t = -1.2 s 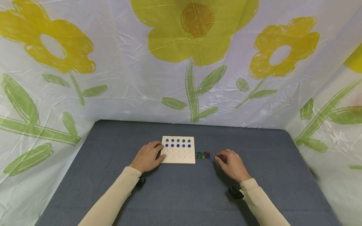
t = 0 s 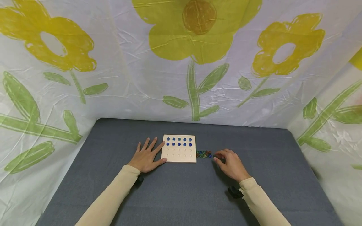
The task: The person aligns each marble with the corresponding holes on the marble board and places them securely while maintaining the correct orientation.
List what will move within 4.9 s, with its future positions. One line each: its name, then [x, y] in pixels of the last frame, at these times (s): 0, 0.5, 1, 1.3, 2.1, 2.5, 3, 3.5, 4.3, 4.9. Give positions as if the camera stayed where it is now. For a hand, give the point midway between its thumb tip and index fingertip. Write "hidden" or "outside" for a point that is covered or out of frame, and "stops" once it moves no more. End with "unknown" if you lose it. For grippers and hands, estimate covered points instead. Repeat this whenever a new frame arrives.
right hand: [211, 157] [210, 157] [208, 157] [207, 157] [207, 156] [206, 157] [206, 157] [206, 157] [206, 156] [201, 155]

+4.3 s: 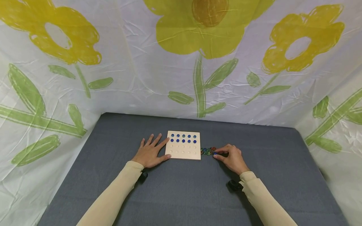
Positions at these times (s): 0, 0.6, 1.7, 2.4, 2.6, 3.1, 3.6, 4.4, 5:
blue glass marble: [214, 153] [210, 151] [195, 148] [185, 145] [182, 145] [179, 145] [174, 145] [171, 145] [171, 145]
right hand: [211, 154] [205, 153] [191, 149] [181, 146] [179, 146] [175, 145] [171, 145] [168, 144] [168, 144]

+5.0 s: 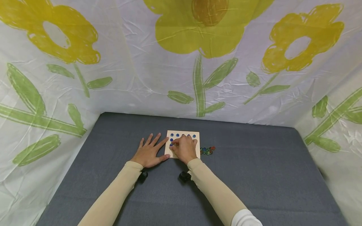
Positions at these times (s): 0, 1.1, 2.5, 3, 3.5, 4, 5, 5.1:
right hand: [167, 144] [177, 143] [203, 148] [207, 152] [207, 152] [207, 152] [204, 151] [203, 150]

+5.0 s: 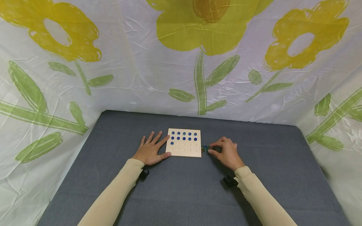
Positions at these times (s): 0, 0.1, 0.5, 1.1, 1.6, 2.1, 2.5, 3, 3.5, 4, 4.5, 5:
yellow glass marble: [210, 148] [209, 147] [201, 144] [193, 142] [186, 142] [180, 143] stops
right hand: [205, 149] [204, 149] [197, 146] [188, 143] [182, 143] [176, 144] [174, 144] [174, 143] [173, 143] [174, 143] [174, 142] [183, 143]

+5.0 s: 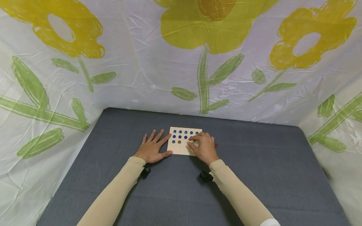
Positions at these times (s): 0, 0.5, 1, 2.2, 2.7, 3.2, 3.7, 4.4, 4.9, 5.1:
right hand: [185, 142] [193, 143] [202, 145] [212, 147] stops

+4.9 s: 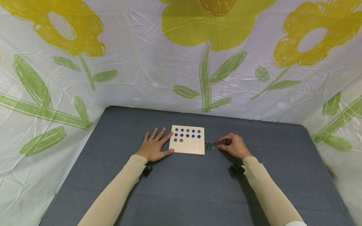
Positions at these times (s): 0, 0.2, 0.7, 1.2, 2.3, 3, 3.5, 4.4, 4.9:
red glass marble: [218, 143] [218, 143] [218, 143] [218, 143] [200, 141] [192, 140] [188, 141] stops
right hand: [215, 144] [215, 144] [215, 144] [215, 144] [196, 143] [188, 141] [185, 142] stops

